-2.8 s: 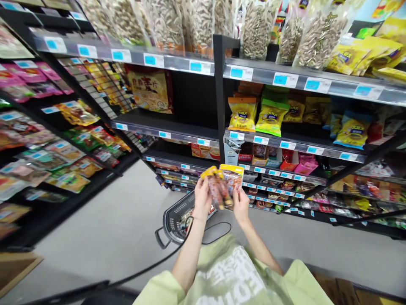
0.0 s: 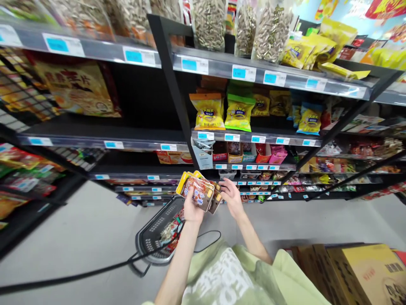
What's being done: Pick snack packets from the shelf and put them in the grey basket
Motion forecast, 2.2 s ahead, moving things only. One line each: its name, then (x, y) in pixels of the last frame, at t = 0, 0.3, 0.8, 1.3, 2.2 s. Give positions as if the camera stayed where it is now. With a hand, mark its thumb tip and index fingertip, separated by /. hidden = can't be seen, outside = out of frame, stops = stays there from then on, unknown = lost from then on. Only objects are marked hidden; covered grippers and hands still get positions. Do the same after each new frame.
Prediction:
bunch of yellow-edged snack packets: (199, 191) (209, 181) (216, 193) (214, 186) (266, 182)
left hand: (193, 186)/(197, 181) (212, 185)/(204, 179) (212, 192)/(210, 185) (209, 188)/(205, 185) (267, 195)/(261, 181)
right hand: (220, 194)/(224, 179) (215, 189)/(229, 178) (220, 189)/(223, 173) (248, 173)/(244, 171) (264, 181)/(264, 177)

